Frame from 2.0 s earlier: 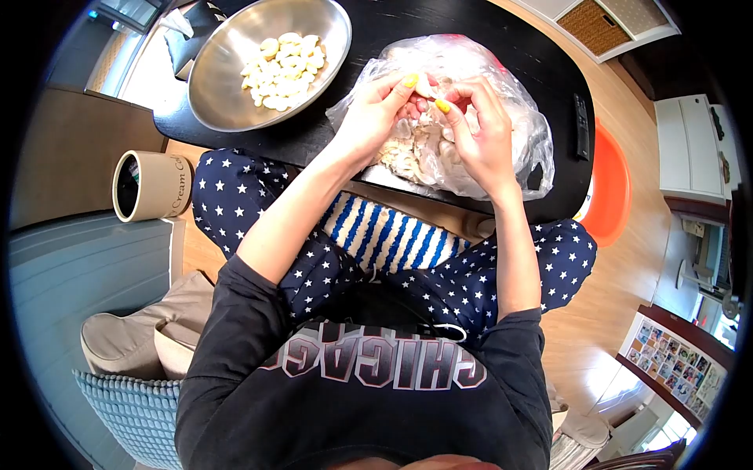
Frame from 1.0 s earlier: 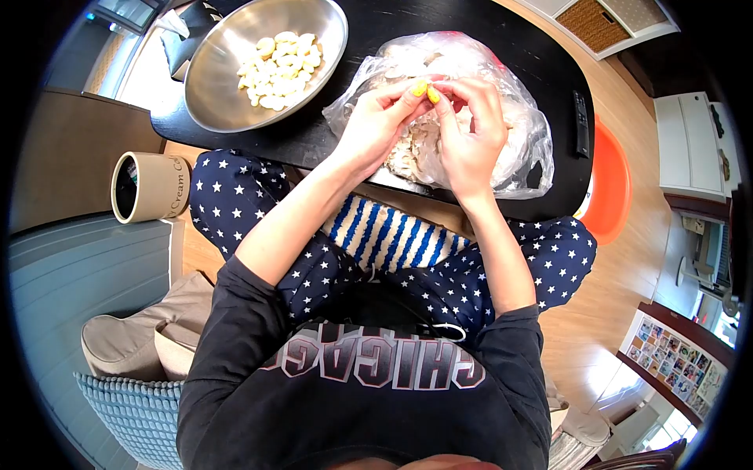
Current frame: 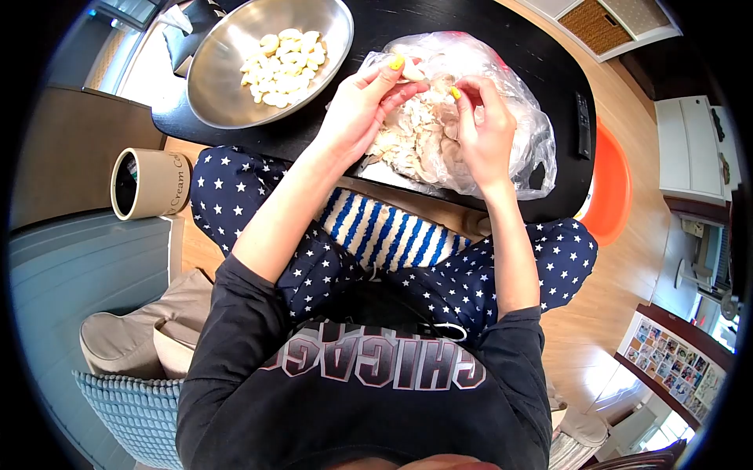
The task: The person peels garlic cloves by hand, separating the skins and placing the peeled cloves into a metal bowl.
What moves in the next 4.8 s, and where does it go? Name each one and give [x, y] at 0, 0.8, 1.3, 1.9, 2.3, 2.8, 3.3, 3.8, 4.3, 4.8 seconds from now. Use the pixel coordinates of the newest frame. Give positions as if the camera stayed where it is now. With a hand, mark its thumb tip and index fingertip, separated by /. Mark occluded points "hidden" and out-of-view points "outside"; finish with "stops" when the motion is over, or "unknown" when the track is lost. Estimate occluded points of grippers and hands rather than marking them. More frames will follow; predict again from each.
garlic clove: [411, 72] [426, 90] [426, 91] [424, 91] [425, 91] [413, 79] [428, 96] [421, 85] [420, 83] [423, 89]
left hand: [392, 63]/[414, 66] [413, 82]/[426, 83] [416, 85]/[427, 89] [410, 83]/[424, 86] [415, 83]/[425, 86] [400, 69]/[414, 73] [420, 90]/[428, 91] [407, 75]/[422, 81] [405, 75]/[422, 77] [411, 82]/[424, 83]
right hand: [461, 99]/[460, 84] [439, 107]/[439, 94] [441, 115]/[433, 92] [436, 105]/[439, 93] [434, 107]/[438, 90] [451, 105]/[450, 94] [440, 109]/[441, 100] [450, 105]/[451, 98] [442, 102]/[439, 87] [442, 103]/[444, 92]

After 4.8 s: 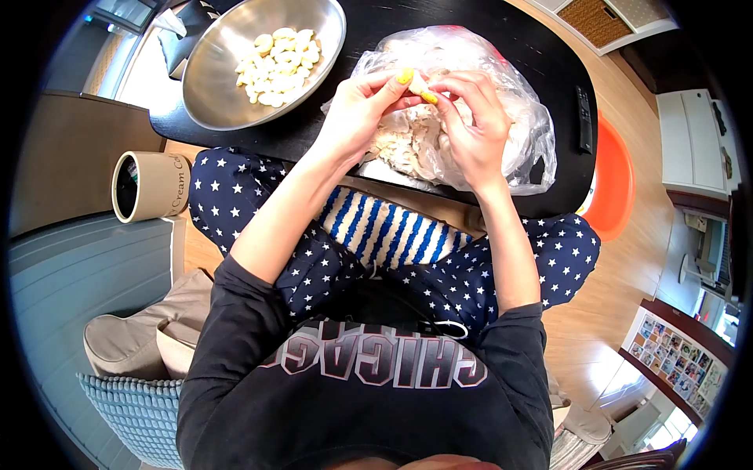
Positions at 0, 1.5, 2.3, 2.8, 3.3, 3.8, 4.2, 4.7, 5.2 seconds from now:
garlic clove: [416, 85] [437, 87] [426, 76] [434, 82] [434, 80] [436, 84] [439, 86] [430, 77] [425, 74]
left hand: [403, 78]/[418, 78] [423, 95]/[428, 80] [407, 76]/[420, 69] [420, 92]/[425, 78] [419, 89]/[424, 77] [420, 95]/[426, 79] [425, 99]/[430, 87] [413, 83]/[421, 72] [407, 80]/[423, 73]
right hand: [436, 98]/[438, 87] [453, 87]/[453, 84] [446, 91]/[441, 84] [447, 92]/[443, 81] [448, 88]/[444, 80] [445, 94]/[443, 84] [448, 92]/[447, 85] [448, 85]/[444, 75] [451, 90]/[451, 83]

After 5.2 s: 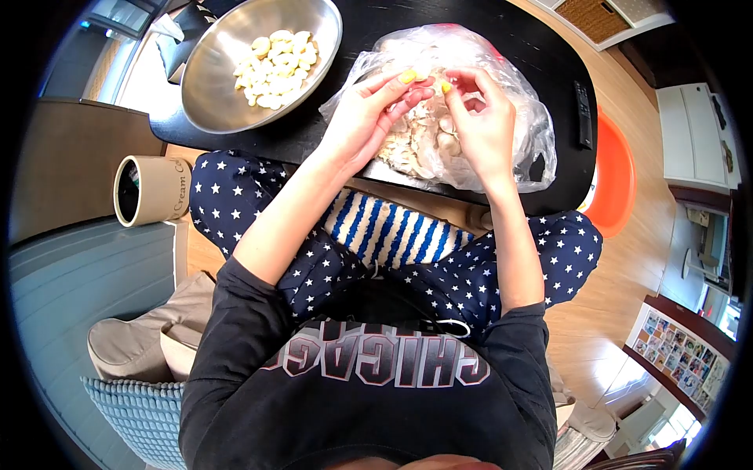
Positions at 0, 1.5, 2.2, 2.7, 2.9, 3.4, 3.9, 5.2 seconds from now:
garlic clove: [421, 73] [424, 81] [424, 88] [426, 90] [425, 87] [430, 87] [415, 73] [417, 90]
left hand: [403, 79]/[419, 72] [408, 82]/[416, 79] [411, 91]/[417, 87] [409, 91]/[417, 88] [409, 90]/[417, 88] [414, 93]/[423, 95] [394, 77]/[411, 79] [413, 97]/[420, 86]
right hand: [448, 89]/[448, 81] [446, 99]/[438, 83] [445, 116]/[435, 95] [443, 117]/[436, 101] [445, 115]/[436, 99] [444, 118]/[435, 101] [442, 112]/[435, 95] [426, 94]/[424, 88]

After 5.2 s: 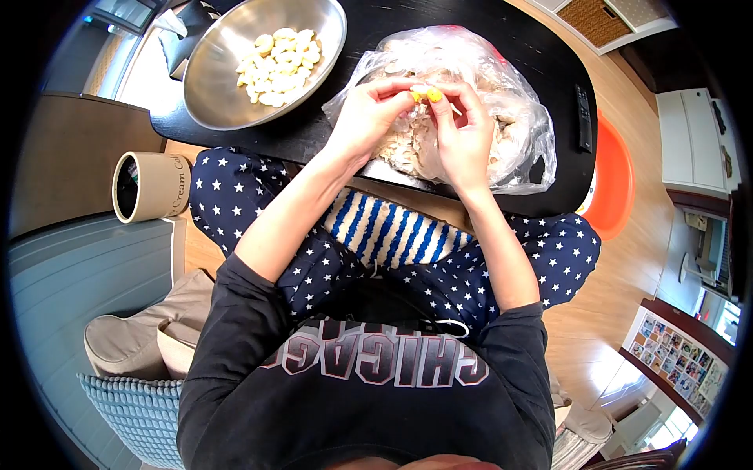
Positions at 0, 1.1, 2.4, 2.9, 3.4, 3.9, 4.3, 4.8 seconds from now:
garlic clove: [421, 90] [428, 90] [446, 82] [433, 86] [439, 86] [437, 92] stops
right hand: [430, 95]/[428, 89] [439, 94]/[438, 92] [463, 84]/[452, 83] [447, 87]/[440, 86] [454, 85]/[439, 88] [447, 90]/[437, 90] [450, 90]/[435, 85] [450, 89]/[432, 78]

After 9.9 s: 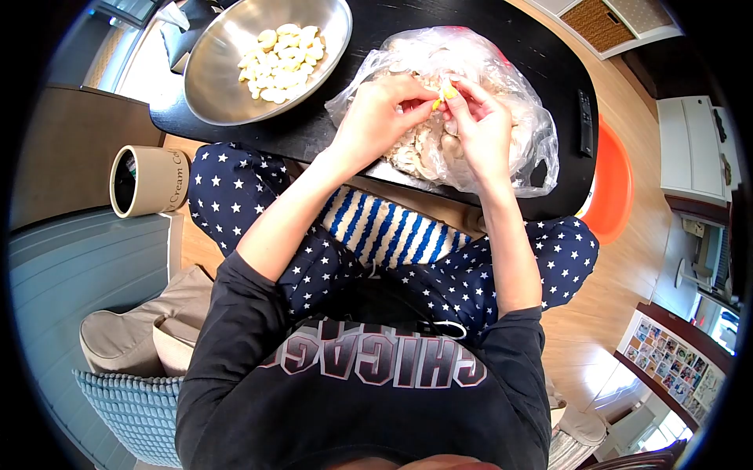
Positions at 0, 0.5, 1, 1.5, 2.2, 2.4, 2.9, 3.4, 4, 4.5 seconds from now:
left hand: [431, 108]/[438, 96] [426, 104]/[432, 90] [426, 104]/[428, 90] [418, 93]/[420, 80] [418, 92]/[418, 83] [425, 96]/[431, 80] [426, 108]/[427, 93] [416, 92]/[414, 79] [423, 96]/[425, 85] [423, 87]/[426, 78]

